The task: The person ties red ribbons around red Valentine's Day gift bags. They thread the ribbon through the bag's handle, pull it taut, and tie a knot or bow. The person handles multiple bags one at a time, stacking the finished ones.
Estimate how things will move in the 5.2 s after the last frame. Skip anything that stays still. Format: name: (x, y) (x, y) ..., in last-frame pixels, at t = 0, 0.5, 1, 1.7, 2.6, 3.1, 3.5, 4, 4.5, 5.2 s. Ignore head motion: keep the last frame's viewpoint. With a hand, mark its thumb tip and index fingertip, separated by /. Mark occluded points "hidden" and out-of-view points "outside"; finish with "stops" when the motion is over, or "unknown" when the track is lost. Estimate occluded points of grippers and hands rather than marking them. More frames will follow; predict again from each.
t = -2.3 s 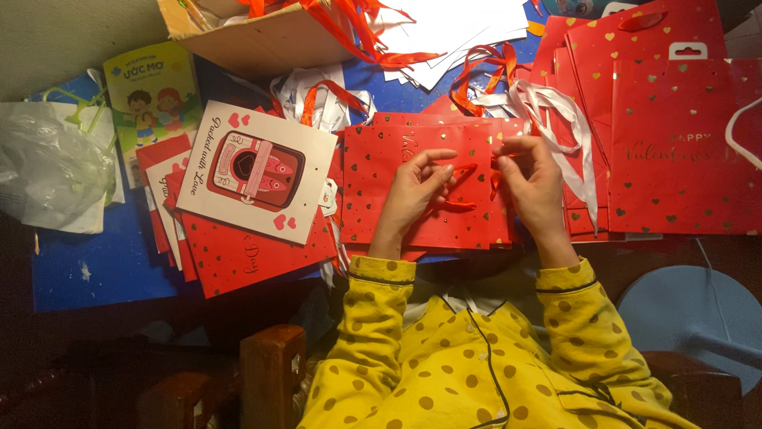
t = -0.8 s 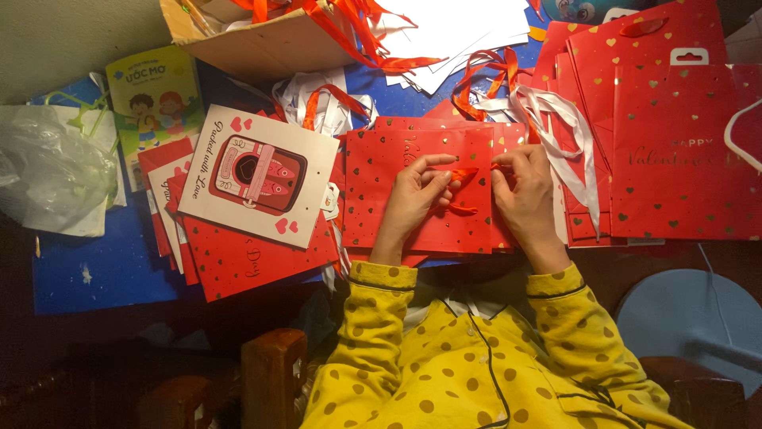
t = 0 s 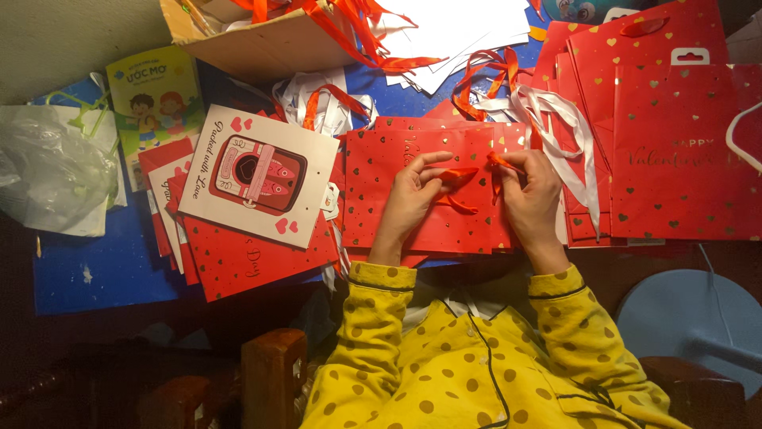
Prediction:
red satin ribbon handle: (462, 182) (482, 161) (490, 172) (502, 168) (495, 164) (506, 172) (501, 172) (506, 170) stops
left hand: (442, 177)/(451, 151) (465, 180)/(470, 146) (449, 167)/(453, 143) (462, 170)/(469, 151) (456, 170)/(463, 151) (465, 176)/(469, 153) (471, 178)/(474, 154) (470, 176)/(472, 150) (483, 180)/(466, 144) (489, 193)/(464, 146)
right hand: (503, 164)/(501, 159) (512, 158)/(511, 158) (521, 157)/(520, 155) (508, 165)/(513, 158) (496, 180)/(500, 163) (517, 160)/(518, 156) (502, 174)/(505, 161) (515, 171)/(515, 164) (518, 162)/(522, 162) (545, 165)/(552, 152)

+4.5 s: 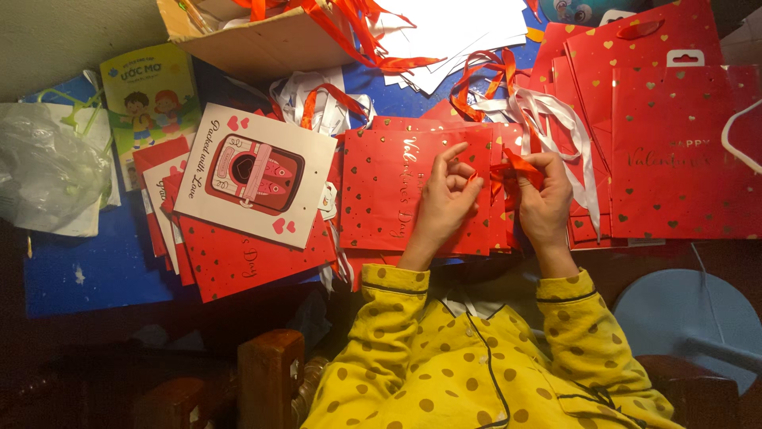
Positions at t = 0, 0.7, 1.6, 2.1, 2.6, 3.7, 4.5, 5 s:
red gift bag with gold hearts: (425, 189) (427, 191) (404, 200) (394, 221) (418, 167) (424, 155) stops
red satin ribbon handle: (506, 169) (508, 176) (491, 198) (486, 185) (498, 156) stops
left hand: (481, 181)/(464, 145) (486, 194)/(462, 147) (445, 202)/(437, 157) (507, 290)/(504, 264) outside (624, 424)/(679, 417) (514, 184)/(474, 138) (512, 178)/(473, 132)
right hand: (516, 164)/(520, 164) (542, 166)/(550, 153) (491, 214)/(503, 182) (479, 211)/(476, 189) (484, 200)/(485, 204) (534, 119)/(537, 110) (496, 51)/(499, 27) (509, 29)/(505, 8)

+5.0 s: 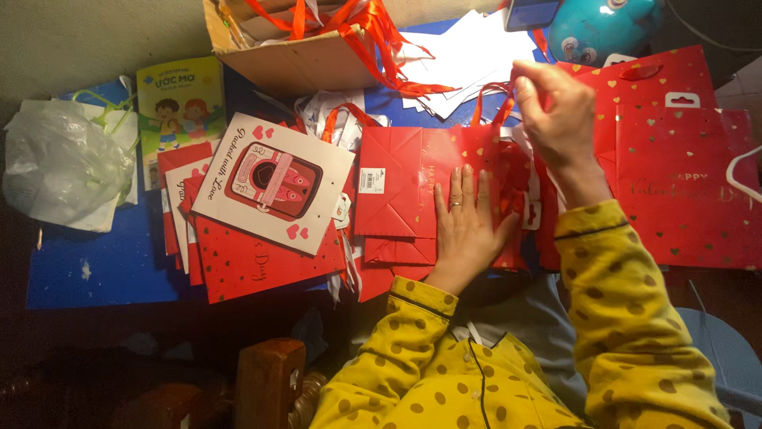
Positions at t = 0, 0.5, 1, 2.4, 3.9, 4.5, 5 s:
red satin ribbon handle: (498, 110) (454, 140) (463, 141) (477, 219) (491, 208) (474, 211) (480, 215)
left hand: (517, 215)/(480, 168) (518, 215)/(481, 168) (517, 216)/(490, 168) (461, 224)/(456, 193) (454, 211)/(454, 203) (439, 209)/(435, 199) (476, 216)/(473, 201)
right hand: (518, 76)/(515, 57) (489, 125)/(483, 116) (438, 166)/(445, 158) (476, 224)/(478, 217) (511, 205)/(509, 181) (485, 213)/(484, 205) (488, 216)/(486, 208)

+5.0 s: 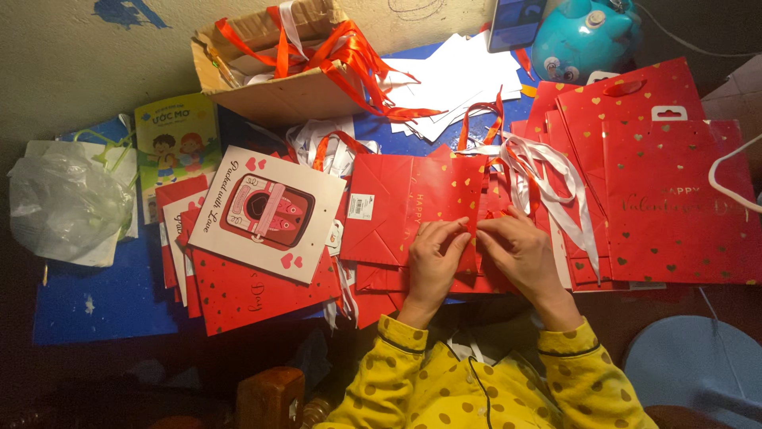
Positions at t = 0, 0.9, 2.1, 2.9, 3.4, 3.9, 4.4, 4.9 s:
red satin ribbon handle: (473, 232) (474, 235) (492, 219) (458, 224) (451, 223) (441, 219) (438, 233) (435, 238)
right hand: (481, 233)/(478, 225) (485, 233)/(483, 224) (499, 224)/(504, 205) (489, 238)/(490, 221) (489, 237)/(492, 228) stops

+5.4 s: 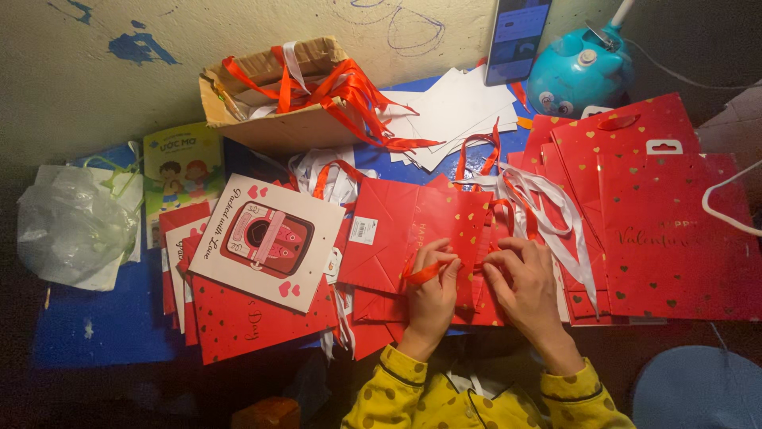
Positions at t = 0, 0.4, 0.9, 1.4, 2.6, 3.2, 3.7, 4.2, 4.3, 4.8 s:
red satin ribbon handle: (425, 273) (427, 278) (423, 282) (421, 283) (420, 301) (418, 308) (421, 312) (421, 314) (421, 316) (422, 320)
left hand: (456, 260)/(451, 256) (468, 265)/(457, 250) (461, 265)/(459, 260) (468, 268)/(459, 248) (458, 257)/(452, 252) (456, 256)/(447, 252) (471, 269)/(458, 258) (457, 258)/(449, 255) (456, 256)/(448, 255) (463, 261)/(456, 259)

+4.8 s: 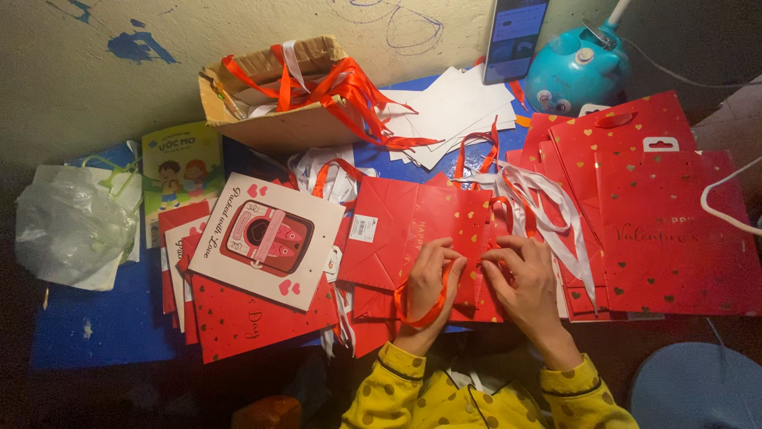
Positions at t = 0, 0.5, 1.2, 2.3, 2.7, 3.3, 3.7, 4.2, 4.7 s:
red satin ribbon handle: (421, 318) (417, 318) (421, 250) (504, 265) (446, 259) (432, 286) (432, 295) (445, 298) (450, 297)
left hand: (463, 259)/(456, 257) (450, 251)/(445, 251) (372, 235)/(384, 227) (480, 280)/(506, 284) (449, 222)/(455, 210) (431, 219)/(443, 205) (438, 232)/(440, 225) (451, 226)/(456, 213) (462, 231)/(463, 225)
right hand: (486, 264)/(488, 256) (467, 279)/(487, 231) (468, 275)/(467, 244) (481, 275)/(496, 222) (467, 274)/(494, 224) stops

